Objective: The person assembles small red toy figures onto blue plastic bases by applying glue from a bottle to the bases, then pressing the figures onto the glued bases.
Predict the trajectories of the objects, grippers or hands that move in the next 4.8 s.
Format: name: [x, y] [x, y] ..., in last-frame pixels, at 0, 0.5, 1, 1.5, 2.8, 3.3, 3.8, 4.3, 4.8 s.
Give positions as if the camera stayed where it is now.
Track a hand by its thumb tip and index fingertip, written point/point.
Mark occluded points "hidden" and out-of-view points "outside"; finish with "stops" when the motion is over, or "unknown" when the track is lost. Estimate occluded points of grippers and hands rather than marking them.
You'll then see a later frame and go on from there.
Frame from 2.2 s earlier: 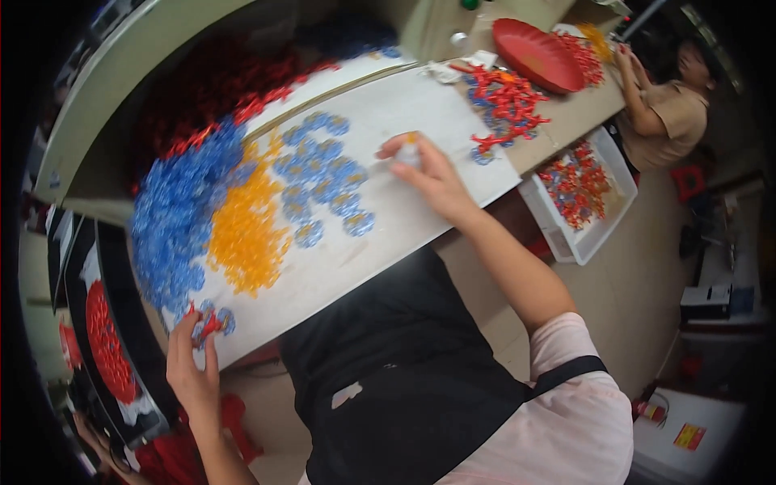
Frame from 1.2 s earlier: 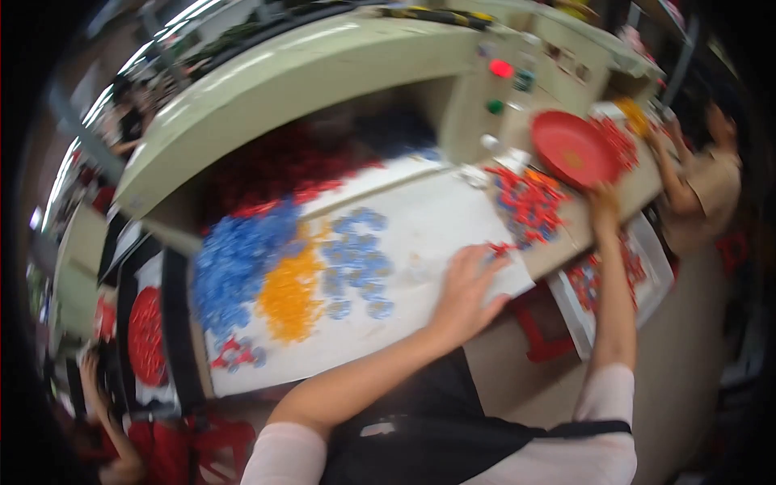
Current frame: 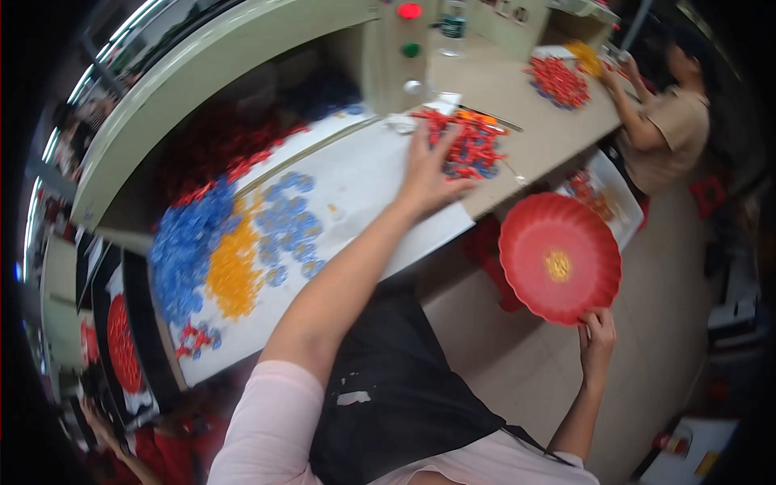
red scalloped bowl: [559, 258] [523, 253] [502, 239] [529, 255] [554, 264] [604, 251] [593, 161] [572, 134] [572, 125]
pile of red figures on blue bases: [466, 144] [493, 135] [474, 141] [496, 141] [550, 268] [612, 254] [586, 158] [578, 135] [578, 125]
left hand: [482, 187]/[471, 129] [514, 175]/[506, 150] [501, 177]/[493, 166] [542, 289]/[551, 265] [533, 147]/[546, 135] [583, 253]/[607, 230] [444, 331]/[457, 307] [282, 327]/[277, 313] [207, 334]/[188, 320]
right hand: [588, 326]/[590, 318] [551, 277]/[552, 270] [546, 278]/[548, 270] [552, 301]/[551, 295] [559, 328]/[561, 323] [605, 325]/[609, 318] [609, 217]/[616, 212] [601, 180]/[609, 168] [597, 171]/[615, 152]

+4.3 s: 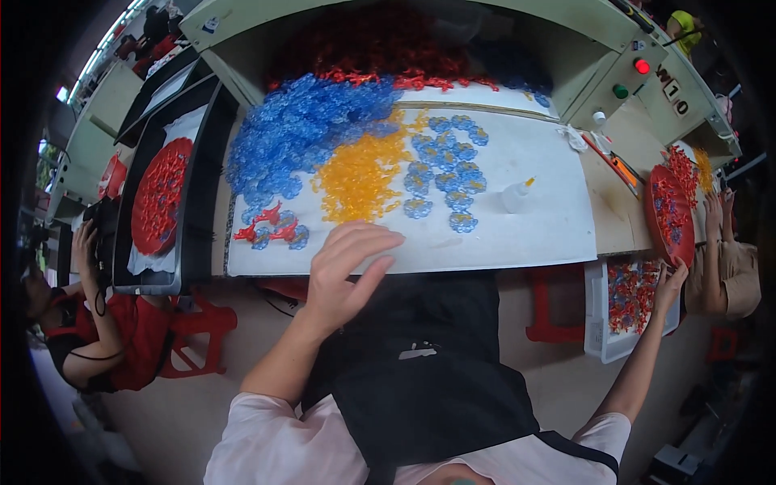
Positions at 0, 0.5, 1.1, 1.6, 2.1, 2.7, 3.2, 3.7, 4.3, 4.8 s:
white glue bottle with yellow nozzle: [515, 196] [515, 196] [515, 196] [515, 195] [577, 259] [582, 254] [559, 237] [558, 240] [558, 255] [563, 249]
red scalloped bowl: [669, 216] [670, 208] [736, 209] stops
pile of red figures on blue bases: [671, 218] [673, 210] [660, 191] [660, 191] hidden hidden hidden hidden hidden hidden
three red figures on blue bases: [272, 229] [272, 229] [281, 224] [315, 202] [579, 154] [590, 158] [576, 153] stops
left hand: [388, 258]/[394, 242] [270, 227]/[252, 202] [300, 244]/[288, 218] [330, 212]/[318, 197] [580, 172]/[579, 153] [585, 177]/[591, 156] [188, 147]/[165, 125] [131, 203]/[119, 186] [499, 81]/[512, 77] [484, 173]/[485, 162]
right hand: [667, 265]/[678, 259] [667, 255]/[687, 249] [554, 209]/[565, 185] [506, 212]/[520, 185] [563, 268]/[575, 251] [572, 261]/[584, 240] [559, 243]/[568, 221] [547, 248]/[556, 230] [545, 262]/[560, 245] [558, 264]/[564, 233]

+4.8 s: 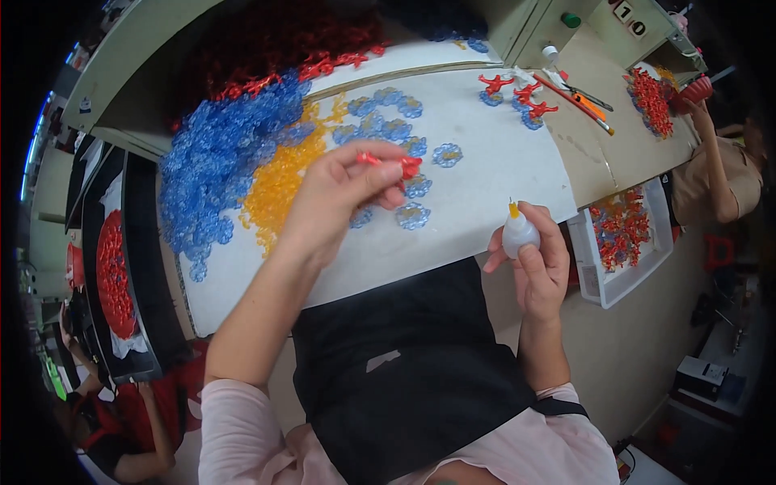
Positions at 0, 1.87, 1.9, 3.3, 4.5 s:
white glue bottle with yellow nozzle: [520, 234] [481, 297] [480, 297] [524, 276] [500, 289]
red toy figure: [392, 165] [382, 258] [382, 258] [385, 257] [408, 282]
blue plastic base with yellow insert: [447, 155] [447, 155] [447, 155] [495, 259] [451, 294]
left hand: [400, 164]/[401, 147] [380, 267]/[382, 244] [380, 266]/[383, 244] [372, 255]/[383, 241] [409, 289]/[413, 277]
right hand: [520, 248]/[520, 207] [448, 321]/[500, 286] [447, 320]/[498, 286] [497, 264]/[493, 250] [457, 295]/[451, 280]

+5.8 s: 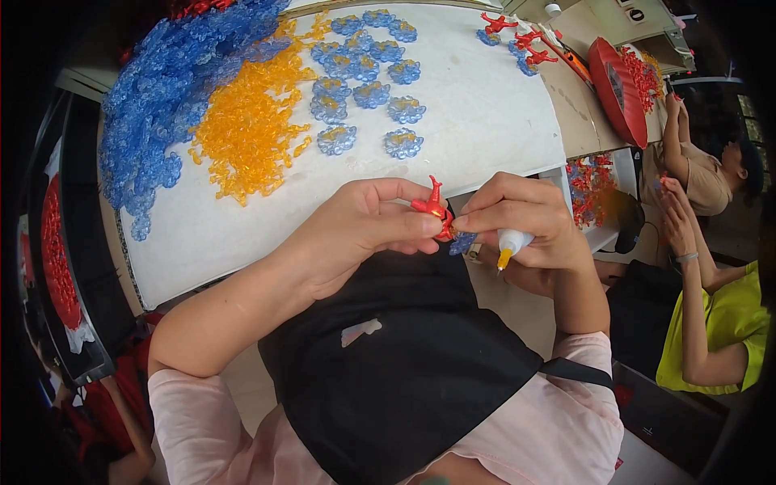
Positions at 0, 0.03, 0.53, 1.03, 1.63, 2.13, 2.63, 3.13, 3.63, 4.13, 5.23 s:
white glue bottle with yellow nozzle: [513, 241] [513, 241] [517, 239] [512, 237] [547, 131] [564, 193] [537, 203] [542, 217] [512, 209] [516, 214] [496, 221]
red toy figure: [434, 211] [434, 210] [439, 205] [438, 205] [495, 58] [505, 46] stops
blue plastic base with yellow insert: [462, 241] [461, 241] [465, 239] [461, 236] [498, 75] [499, 57] stops
handful of red toy figures: hidden hidden hidden hidden hidden hidden hidden hidden outside outside [193, 182]
left hand: [437, 223]/[441, 212] [438, 226]/[441, 209] [448, 234]/[448, 204] [442, 231]/[448, 204] [486, 70]/[493, 55] outside outside outside [204, 205]/[190, 189] outside [209, 183]/[212, 158]
right hand: [479, 242]/[463, 224] [479, 241]/[463, 223] [478, 231]/[466, 221] [478, 236]/[463, 219] [526, 124]/[528, 97] [540, 173]/[548, 158] [512, 187]/[518, 170] [513, 199]/[521, 182] [479, 194]/[484, 176] [481, 199]/[488, 181] [459, 204]/[462, 189]

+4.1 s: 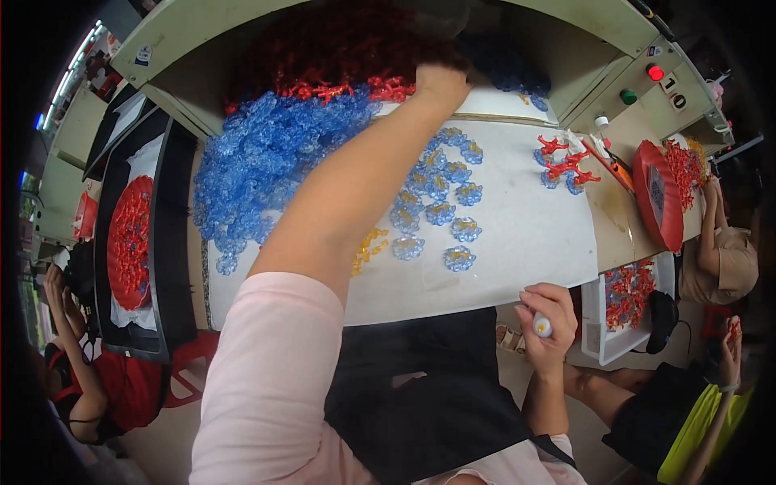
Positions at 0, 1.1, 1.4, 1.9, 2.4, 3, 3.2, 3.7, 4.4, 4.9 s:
white glue bottle with yellow nozzle: [542, 325] [522, 330] [521, 326] [510, 313] [505, 305] [486, 314] [524, 326] [506, 357] [506, 358] [502, 349]
handful of red toy figures: [439, 70] [292, 245] [287, 255] stops
red toy figure: hidden hidden hidden hidden [394, 273] [422, 297] [419, 298] [422, 301] [426, 304] [430, 303]
left hand: [461, 82]/[465, 63] [302, 249]/[310, 230] [284, 232]/[285, 214] [284, 257]/[282, 231] [380, 281]/[387, 266] [424, 305]/[425, 282] [423, 312]/[425, 287] unknown
right hand: [518, 309]/[524, 297] [498, 312]/[500, 303] [495, 309]/[498, 298] [498, 321]/[513, 294] [496, 320]/[499, 284] [479, 333]/[486, 288] [510, 346]/[536, 310] [474, 373]/[518, 348] [473, 371]/[516, 347] [473, 362]/[514, 341]

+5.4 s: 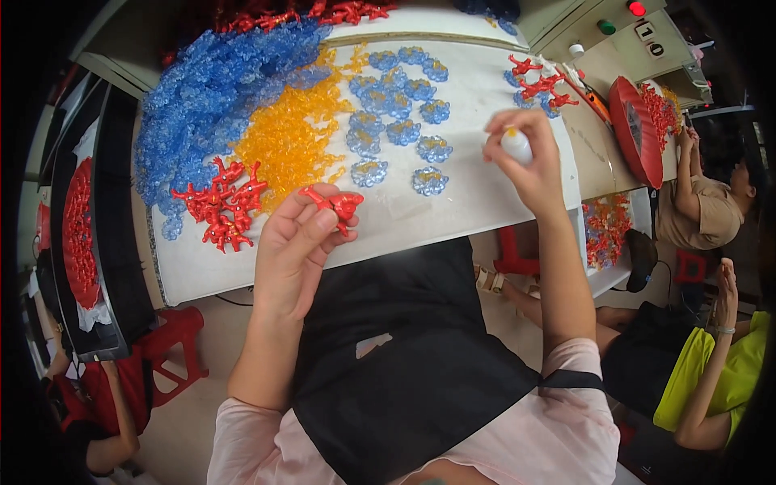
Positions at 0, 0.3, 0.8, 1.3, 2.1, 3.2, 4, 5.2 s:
white glue bottle with yellow nozzle: [517, 145] [470, 83] [514, 252] [532, 275] [522, 292] [527, 303] [512, 293] [585, 246]
red toy figure: [335, 205] [348, 218] [398, 222] [434, 258] [439, 263] [456, 270] [450, 255] hidden
blue plastic base with yellow insert: [434, 70] [444, 74] [498, 217] [479, 271] [471, 279] [480, 294] [469, 284] hidden
left hand: [325, 216]/[331, 191] [343, 225]/[349, 202] [389, 225]/[399, 206] [431, 267]/[437, 241] [440, 276]/[444, 248] [464, 273]/[468, 262] [459, 278]/[466, 259] [514, 127]/[533, 103]
right hand: [488, 148]/[496, 123] [473, 94]/[452, 73] [509, 232]/[506, 215] [478, 277]/[487, 255] [478, 278]/[477, 260] [499, 290]/[487, 277] [484, 279]/[475, 267] [567, 230]/[575, 214]

